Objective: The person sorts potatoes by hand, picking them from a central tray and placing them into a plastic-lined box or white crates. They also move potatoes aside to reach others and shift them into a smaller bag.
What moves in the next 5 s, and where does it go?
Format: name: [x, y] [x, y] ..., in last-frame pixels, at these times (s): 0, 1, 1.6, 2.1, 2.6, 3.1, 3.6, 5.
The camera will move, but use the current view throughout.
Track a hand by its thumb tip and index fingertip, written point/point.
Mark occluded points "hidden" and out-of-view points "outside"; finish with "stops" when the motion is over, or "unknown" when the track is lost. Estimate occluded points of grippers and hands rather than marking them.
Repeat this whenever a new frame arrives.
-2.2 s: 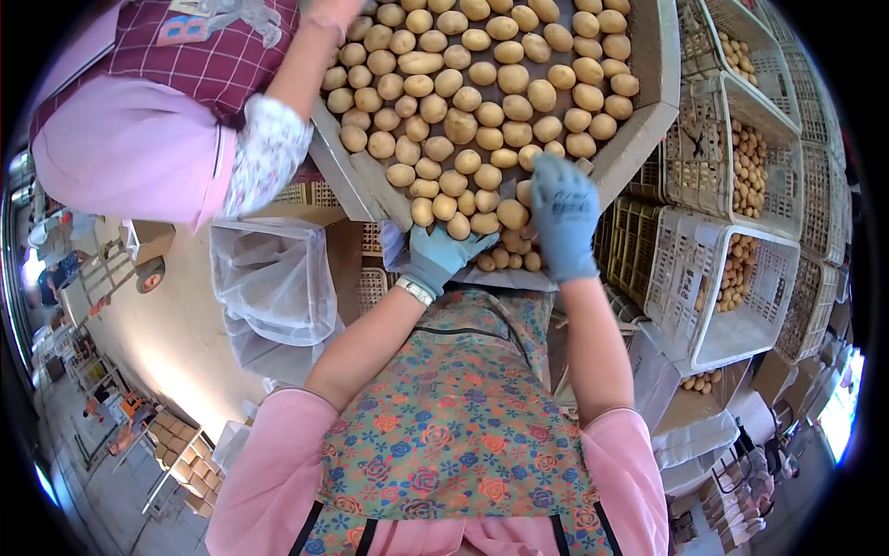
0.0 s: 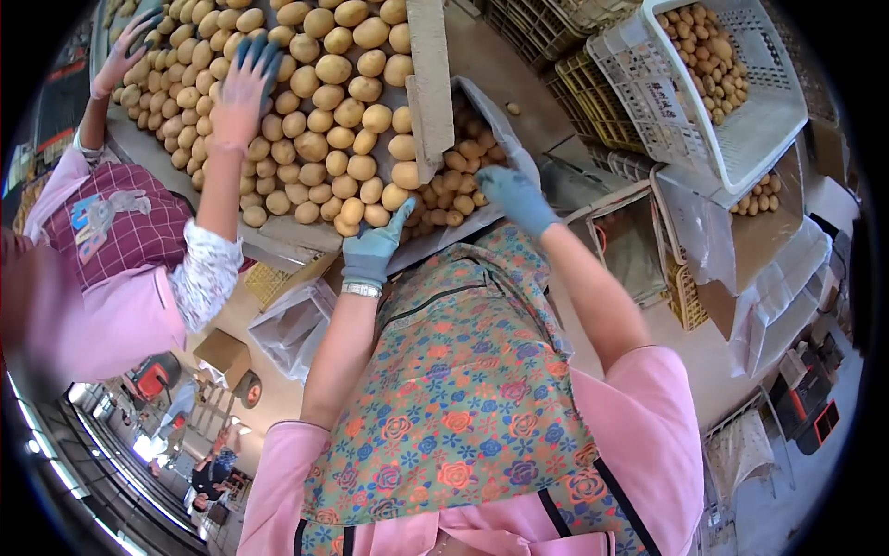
left hand: [353, 210]/[374, 189] [355, 208]/[385, 192] [352, 213]/[380, 198] [360, 214]/[387, 202] [359, 217]/[387, 202] [360, 218]/[362, 187] [384, 207]/[374, 191] [334, 213]/[350, 181]
right hand: [480, 182]/[474, 172] [597, 220]/[607, 204] [373, 237]/[379, 218] [433, 249]/[431, 248] [416, 257]/[412, 242] [400, 256]/[398, 248] [371, 213]/[337, 205] outside

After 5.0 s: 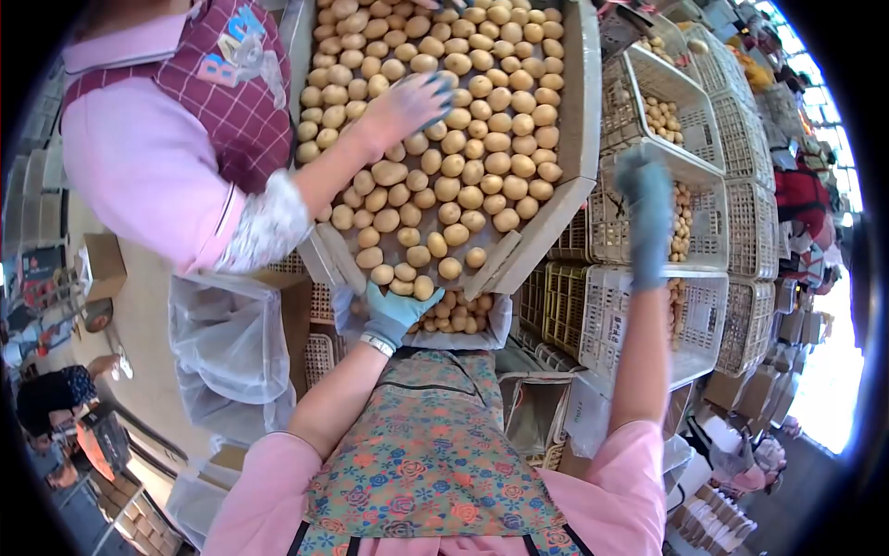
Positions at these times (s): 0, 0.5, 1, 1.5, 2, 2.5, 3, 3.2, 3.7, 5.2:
long yellow potato: [397, 224] [397, 224] [397, 224] [397, 224] [397, 224] [397, 224] [397, 224] [397, 224] [360, 246] [645, 430]
left hand: [392, 272]/[410, 256] [378, 271]/[411, 262] [387, 269]/[409, 258] [423, 296]/[414, 269] [382, 274]/[409, 261] [429, 291]/[419, 259] [444, 295]/[422, 258] [443, 292]/[423, 259] [387, 275]/[401, 257] [447, 303]/[420, 258]
right hand: [639, 169]/[623, 161] [462, 174]/[466, 158] [508, 384]/[521, 371] [350, 253]/[343, 227] [413, 250]/[411, 231] [420, 236]/[420, 221] [493, 370]/[504, 354] [498, 377]/[504, 361] [367, 266]/[380, 232] [642, 417]/[642, 409]

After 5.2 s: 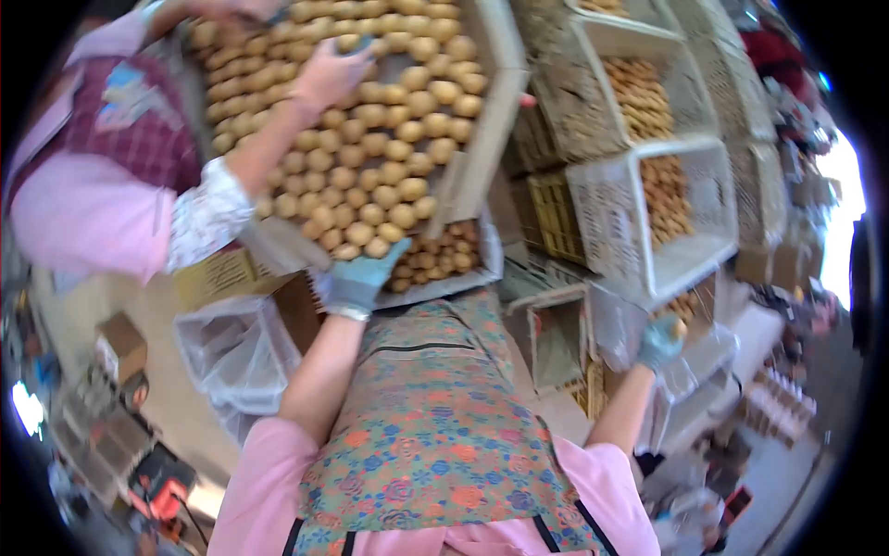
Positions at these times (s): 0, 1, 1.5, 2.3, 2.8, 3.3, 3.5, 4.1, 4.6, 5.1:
cardboard box with white plastic liner: [243, 345] [243, 345] [243, 345] [243, 345] [243, 345] [243, 345] [250, 364] [276, 373] [294, 377] [357, 303]
left hand: [407, 248]/[368, 213] [373, 254]/[375, 235] [385, 259]/[379, 228] [339, 265]/[368, 244] [386, 423]/[396, 411] [293, 393]/[268, 395] [301, 376]/[285, 372] [322, 402]/[319, 396] [354, 406]/[347, 393] [445, 294]/[435, 275]
right hand: [672, 315]/[670, 306] [383, 261]/[375, 248] [541, 293]/[541, 277] [364, 263]/[343, 257] [361, 259]/[342, 256] stops

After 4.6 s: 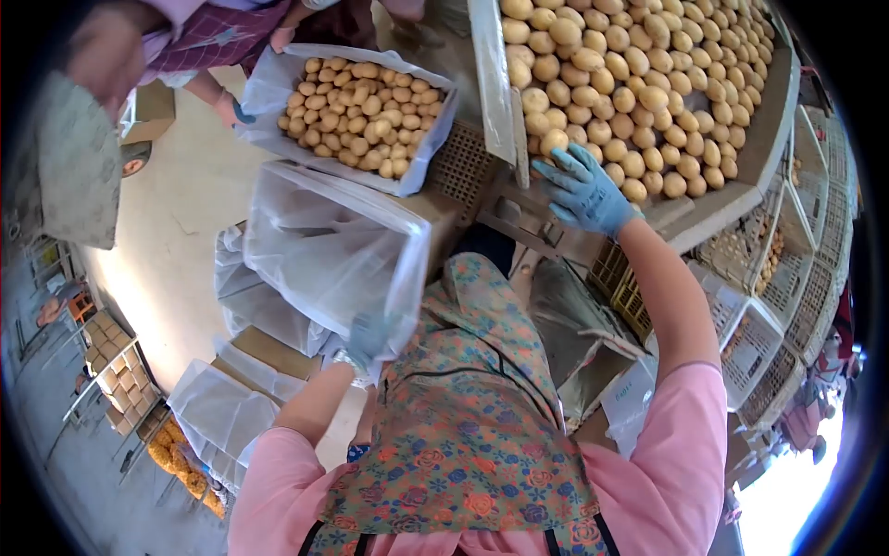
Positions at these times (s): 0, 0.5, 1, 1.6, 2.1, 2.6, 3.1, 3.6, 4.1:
cardboard box with white plastic liner: [347, 253] [475, 229] [558, 256] [558, 256] [558, 256] [564, 265] [533, 250] [553, 250] [553, 250]
left hand: [398, 324]/[399, 307] [578, 289]/[576, 264] [462, 195]/[458, 183] [314, 119]/[313, 101] [446, 298]/[442, 300] [538, 184]/[511, 184] [476, 195]/[463, 187] [530, 171]/[566, 166] [532, 175]/[564, 180]
right hand: [558, 205]/[549, 190] [558, 205]/[544, 187] [555, 207]/[544, 184] [555, 209]/[546, 190] [556, 207]/[548, 188] [555, 207]/[545, 184] [556, 206]/[546, 186] [575, 197]/[564, 175] [648, 153]/[666, 143]

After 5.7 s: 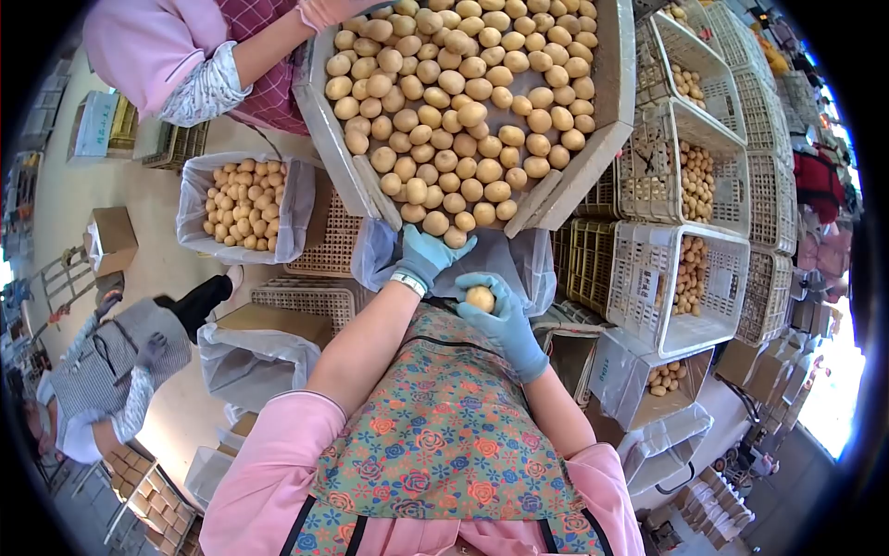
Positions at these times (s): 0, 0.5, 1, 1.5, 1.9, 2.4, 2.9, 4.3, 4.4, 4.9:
yellow potato: [479, 299] [552, 338] hidden hidden hidden hidden hidden hidden hidden hidden
yellow potato: hidden hidden hidden hidden hidden [507, 149] [554, 349] hidden hidden hidden
left hand: [429, 214]/[449, 197] [406, 214]/[433, 200] [400, 217]/[430, 199] [406, 215]/[435, 201] [409, 214]/[441, 200] [409, 213]/[441, 198] [397, 208]/[442, 196] [407, 208]/[440, 195] stops
right hand: [461, 310]/[462, 285] [548, 329]/[551, 319] [442, 227]/[436, 202] [433, 185]/[435, 171] [473, 216]/[468, 212] [509, 178]/[506, 160] [550, 337]/[556, 314] [544, 341]/[546, 322] [545, 350]/[548, 332] [462, 233]/[461, 215]

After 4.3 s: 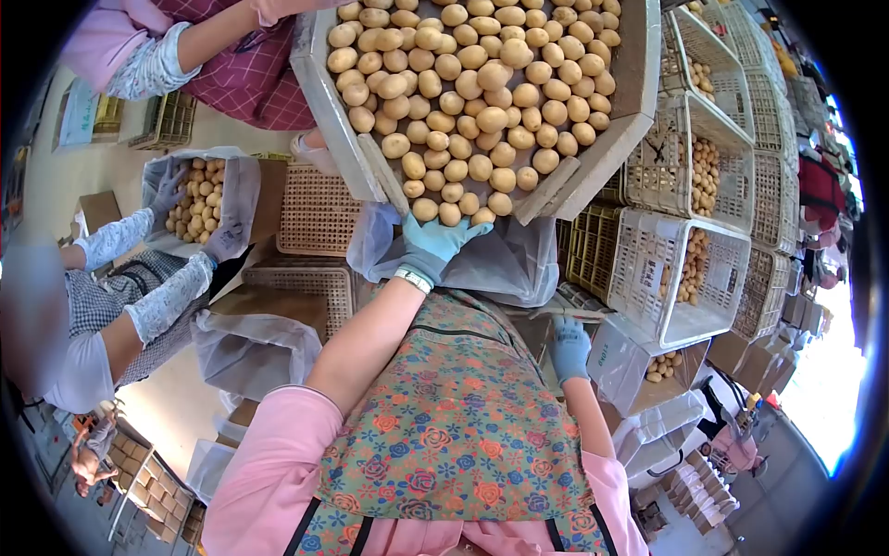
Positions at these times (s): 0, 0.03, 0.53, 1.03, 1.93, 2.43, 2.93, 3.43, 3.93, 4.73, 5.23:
left hand: [412, 194]/[447, 179] [414, 194]/[448, 179] [413, 199]/[446, 183] [439, 212]/[444, 188] [418, 198]/[450, 183] [414, 197]/[445, 181] [409, 204]/[445, 190] [415, 203]/[447, 194] [408, 204]/[442, 188] [414, 199]/[452, 185] [422, 193]/[451, 178]
right hand: [548, 331]/[551, 312] [549, 339]/[552, 321] [471, 222]/[471, 203] [413, 200]/[393, 169] [528, 214]/[526, 189] [506, 202]/[506, 183] [457, 221]/[457, 189] [430, 222]/[422, 200] [463, 188]/[453, 158] [470, 216]/[473, 185] [555, 332]/[571, 308]

